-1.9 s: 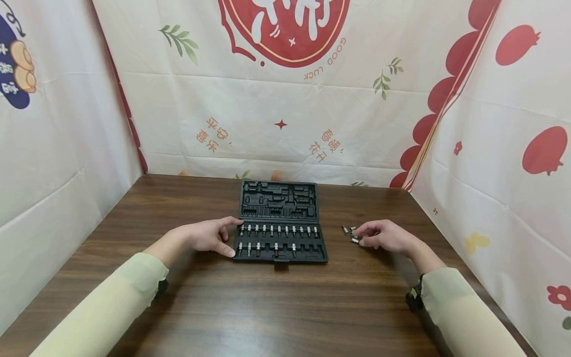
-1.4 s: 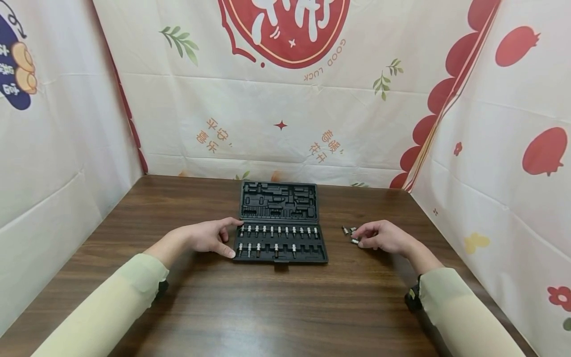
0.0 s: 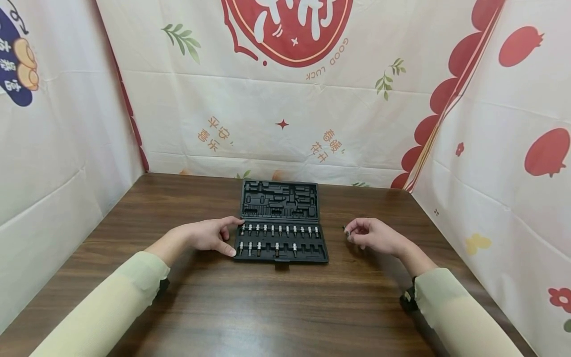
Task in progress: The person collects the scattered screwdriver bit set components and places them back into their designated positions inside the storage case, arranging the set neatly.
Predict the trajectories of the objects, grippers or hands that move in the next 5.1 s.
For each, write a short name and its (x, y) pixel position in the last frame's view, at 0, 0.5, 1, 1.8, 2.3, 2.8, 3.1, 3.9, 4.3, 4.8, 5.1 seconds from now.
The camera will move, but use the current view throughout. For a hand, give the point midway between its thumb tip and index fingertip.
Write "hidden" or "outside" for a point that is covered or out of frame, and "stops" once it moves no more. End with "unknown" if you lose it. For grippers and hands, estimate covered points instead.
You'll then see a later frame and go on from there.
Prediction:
silver socket screwdriver bit: (348, 235) (339, 229) (320, 225) (291, 224) (274, 230) (271, 238) (268, 243) stops
right hand: (357, 237) (346, 230) (327, 225) (299, 223) (282, 231) (279, 239) (276, 243) stops

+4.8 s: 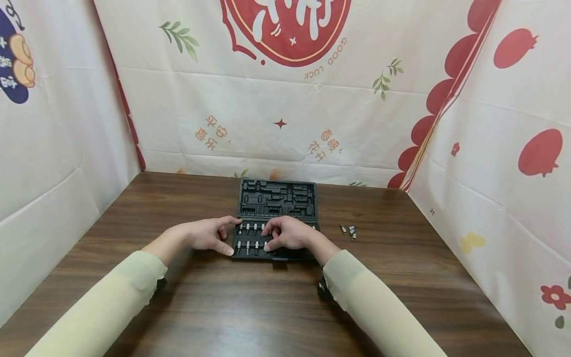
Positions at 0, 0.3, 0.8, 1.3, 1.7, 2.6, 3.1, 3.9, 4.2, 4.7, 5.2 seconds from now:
silver socket screwdriver bit: (353, 236) (353, 236) (353, 236) (353, 236) (353, 236) (355, 236) (356, 239) (347, 232) (338, 232) (325, 231) (310, 231)
right hand: (273, 242) (273, 242) (277, 235) (309, 227) (345, 220) (367, 236) (365, 239) (357, 232) (345, 233) (333, 231) (319, 231)

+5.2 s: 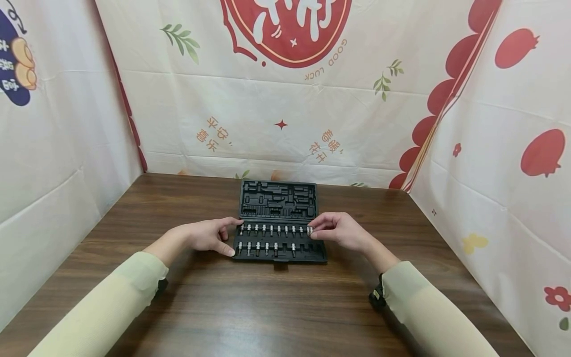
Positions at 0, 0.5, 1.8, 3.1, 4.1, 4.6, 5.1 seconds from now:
silver socket screwdriver bit: (311, 232) (297, 234) (285, 247) stops
right hand: (320, 231) (306, 234) (292, 244) (291, 243) (292, 242) (292, 242) (310, 227)

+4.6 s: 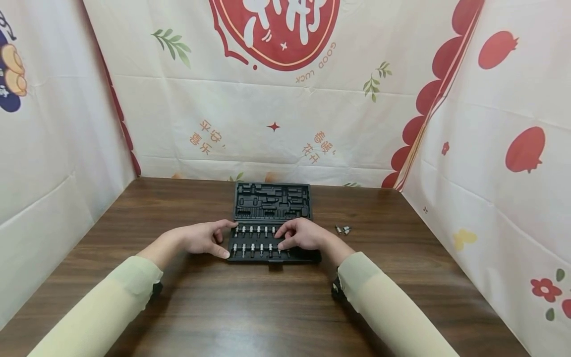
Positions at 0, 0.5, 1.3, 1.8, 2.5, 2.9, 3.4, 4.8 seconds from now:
silver socket screwdriver bit: (346, 232) (346, 232) (346, 232) (347, 232) (348, 237) (345, 230) (338, 230) (312, 236)
right hand: (286, 242) (304, 227) (356, 228) (358, 233) (357, 238) (355, 230) (348, 228) (321, 236)

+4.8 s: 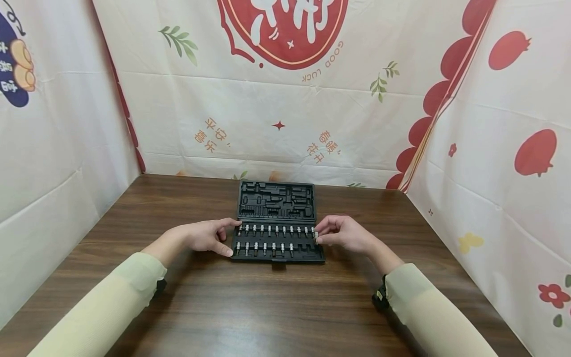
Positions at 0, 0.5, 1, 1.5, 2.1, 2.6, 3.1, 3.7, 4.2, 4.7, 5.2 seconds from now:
silver socket screwdriver bit: (316, 236) (307, 241) (302, 245) stops
right hand: (325, 236) (316, 241) (310, 245) (308, 242) (307, 244) (307, 244) (307, 244) (307, 243) (307, 244) (312, 238) (346, 227)

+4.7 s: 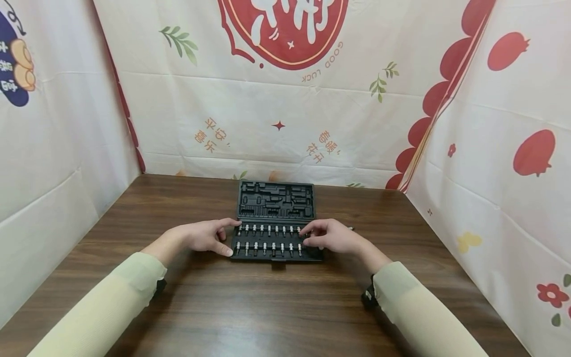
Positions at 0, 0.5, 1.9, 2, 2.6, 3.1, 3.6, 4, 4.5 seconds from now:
silver socket screwdriver bit: (351, 228) hidden (349, 229) (349, 229) (354, 225) (346, 225) (333, 229) (328, 231) (316, 235)
right hand: (312, 238) (346, 227) (358, 229) (358, 230) (363, 225) (354, 223) (341, 229) (336, 231) (324, 235)

